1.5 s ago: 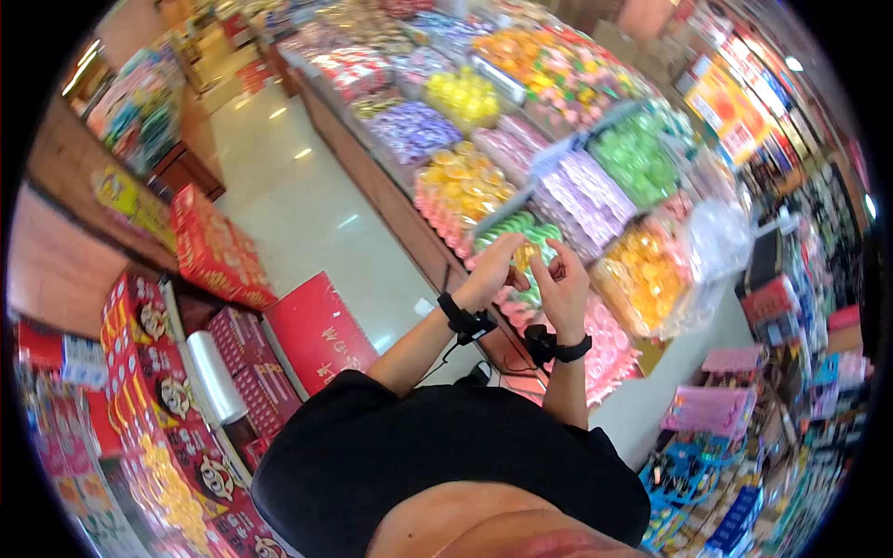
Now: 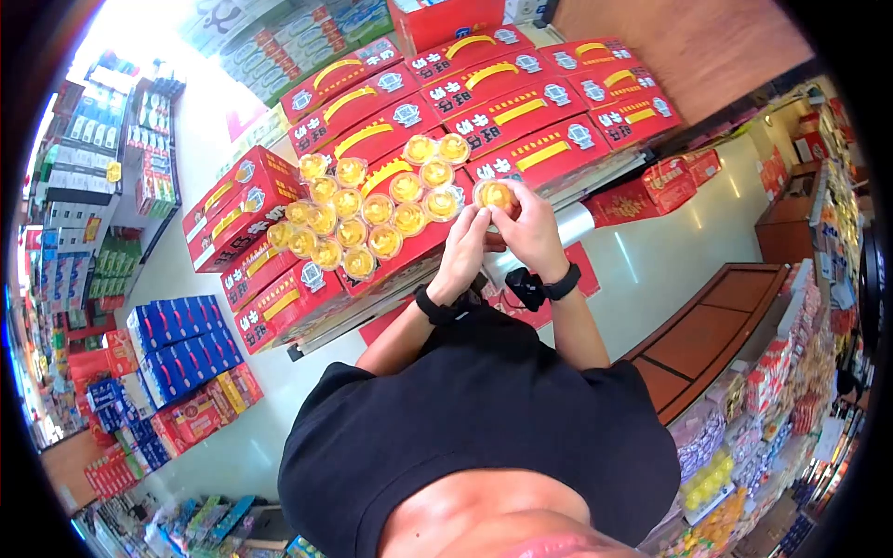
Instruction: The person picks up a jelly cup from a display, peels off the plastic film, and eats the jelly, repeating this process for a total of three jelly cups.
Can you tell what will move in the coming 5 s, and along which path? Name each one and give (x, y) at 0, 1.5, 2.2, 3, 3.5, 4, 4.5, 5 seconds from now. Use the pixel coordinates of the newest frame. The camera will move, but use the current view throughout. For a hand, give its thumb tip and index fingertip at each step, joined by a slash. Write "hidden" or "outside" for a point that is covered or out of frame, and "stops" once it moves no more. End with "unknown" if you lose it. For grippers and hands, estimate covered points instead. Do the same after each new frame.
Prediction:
yellow jelly cup: (493, 197) (469, 168) stops
left hand: (482, 206)/(497, 204) (532, 424)/(556, 401) (549, 535)/(568, 526) outside outside outside outside outside
right hand: (493, 204)/(498, 182) (531, 399)/(552, 384) (558, 522)/(571, 522) outside outside outside outside outside

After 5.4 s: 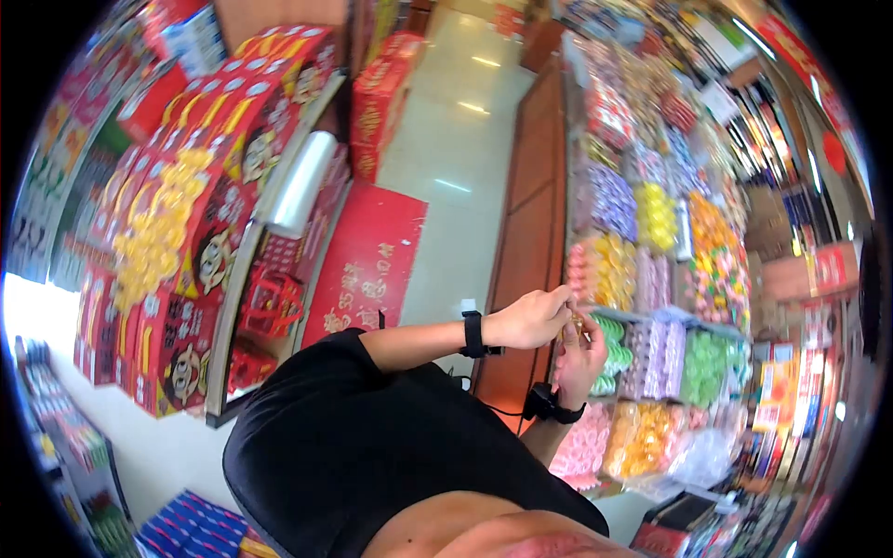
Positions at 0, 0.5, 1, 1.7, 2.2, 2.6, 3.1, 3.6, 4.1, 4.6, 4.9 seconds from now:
yellow jelly cup: (578, 324) (387, 218) (245, 175) (210, 167) stops
left hand: (568, 306)/(567, 304) (352, 211)/(358, 207) (229, 181)/(220, 180) (221, 186)/(205, 179) (224, 191)/(207, 179) (269, 204)/(266, 179) (362, 261)/(370, 248) (525, 342)/(531, 334) (619, 430)/(623, 424) (639, 458)/(637, 456) (652, 461)/(644, 465)
right hand: (568, 321)/(575, 314) (366, 222)/(377, 199) (233, 176)/(239, 154) (204, 165)/(201, 147) (214, 175)/(215, 141) (273, 198)/(266, 192) (365, 258)/(365, 251) (538, 346)/(539, 339) (628, 432)/(628, 427) (640, 461)/(642, 470) (646, 460)/(645, 471)

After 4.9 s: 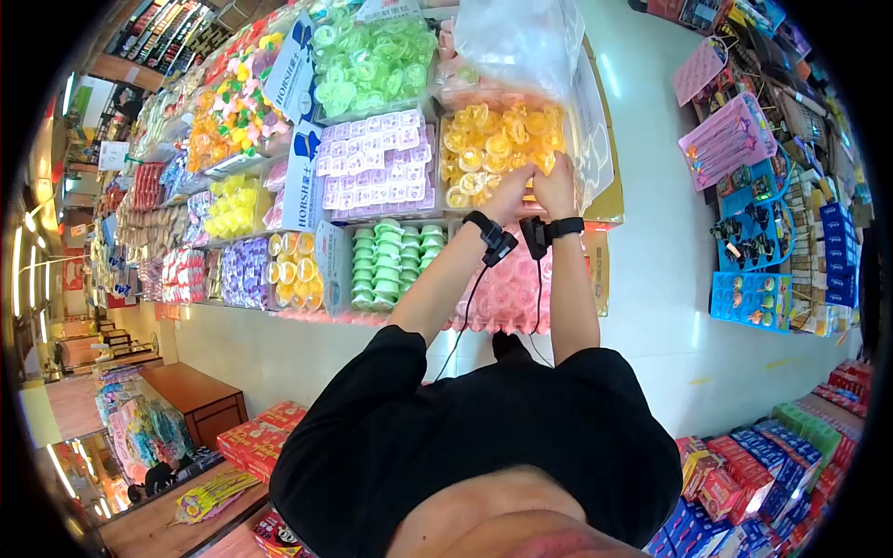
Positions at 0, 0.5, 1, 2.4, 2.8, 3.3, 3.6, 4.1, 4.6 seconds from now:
yellow jelly cup: (544, 162) (550, 166) (434, 246) outside outside outside stops
left hand: (533, 159)/(543, 165) (538, 162)/(544, 173) (402, 266)/(410, 268) outside outside outside outside outside outside
right hand: (534, 161)/(558, 147) (543, 168)/(552, 153) (410, 263)/(410, 251) outside outside outside outside outside outside

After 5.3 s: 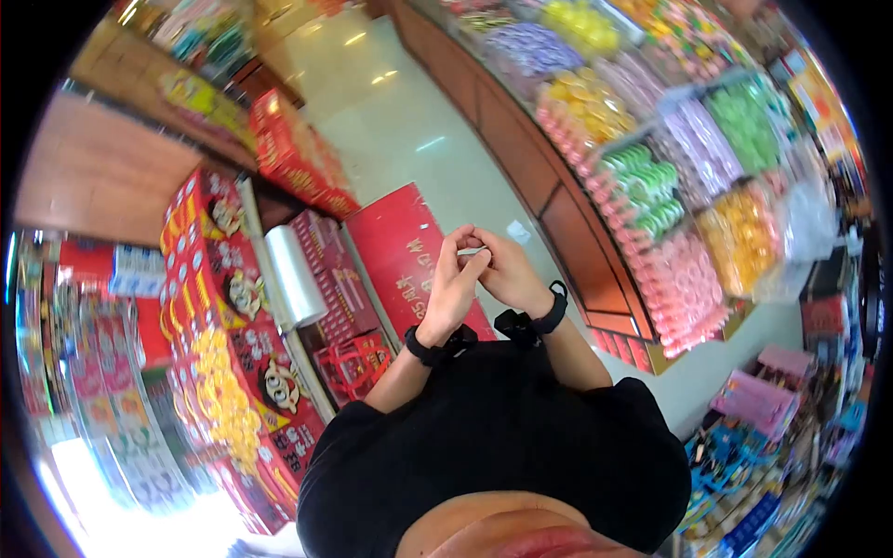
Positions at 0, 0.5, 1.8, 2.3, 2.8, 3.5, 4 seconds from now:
yellow jelly cup: hidden hidden (733, 214) (574, 176) (326, 295) (201, 382) (176, 385)
left hand: (482, 251)/(473, 224) (704, 233)/(697, 219) (741, 211)/(731, 204) (583, 170)/(572, 165) (328, 295)/(314, 272) (206, 382)/(200, 377) (182, 384)/(185, 380)
right hand: (471, 258)/(463, 234) (695, 228)/(698, 211) (734, 218)/(734, 215) (589, 183)/(584, 160) (333, 295)/(323, 273) (205, 370)/(194, 371) (176, 379)/(172, 380)

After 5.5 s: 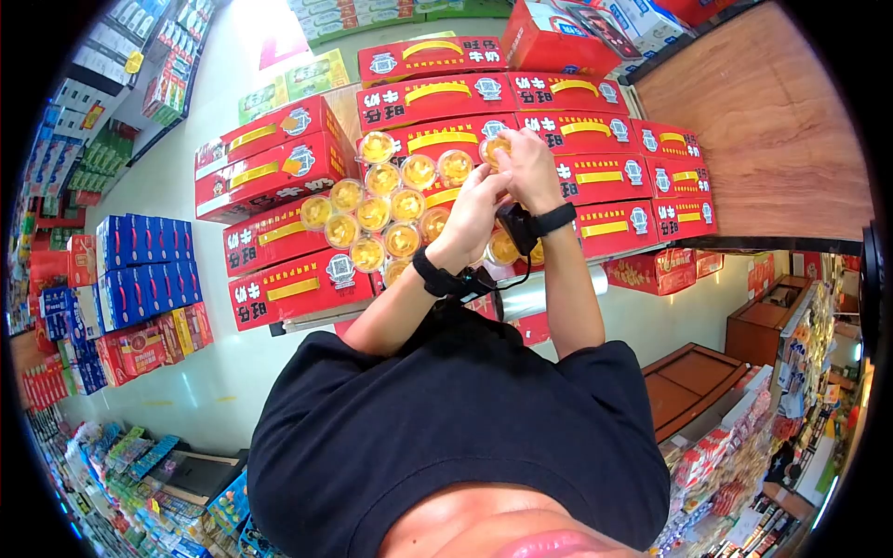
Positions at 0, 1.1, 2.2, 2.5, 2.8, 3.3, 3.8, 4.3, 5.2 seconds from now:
left hand: (504, 167)/(501, 157) (531, 237)/(523, 199) (501, 471)/(515, 459) (508, 523)/(518, 513) outside outside outside outside outside
right hand: (497, 146)/(503, 132) (542, 183)/(550, 158) (492, 448)/(507, 446) (501, 496)/(528, 499) (494, 555)/outside outside outside outside outside

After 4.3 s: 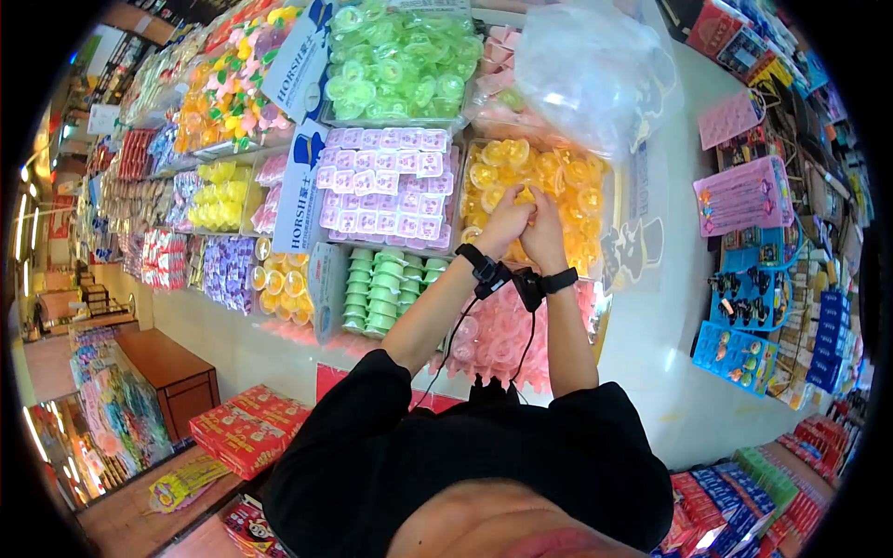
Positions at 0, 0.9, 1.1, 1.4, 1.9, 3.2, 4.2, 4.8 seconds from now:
yellow jelly cup: (526, 197) (434, 369) (376, 441) (333, 513) outside outside outside outside
left hand: (534, 202)/(524, 183) (399, 375)/(408, 361) (347, 444)/(355, 434) (314, 523)/(319, 515) outside outside outside outside
right hand: (525, 212)/(532, 183) (404, 406)/(403, 383) (356, 481)/(349, 468) (330, 543)/(318, 535) outside outside outside outside

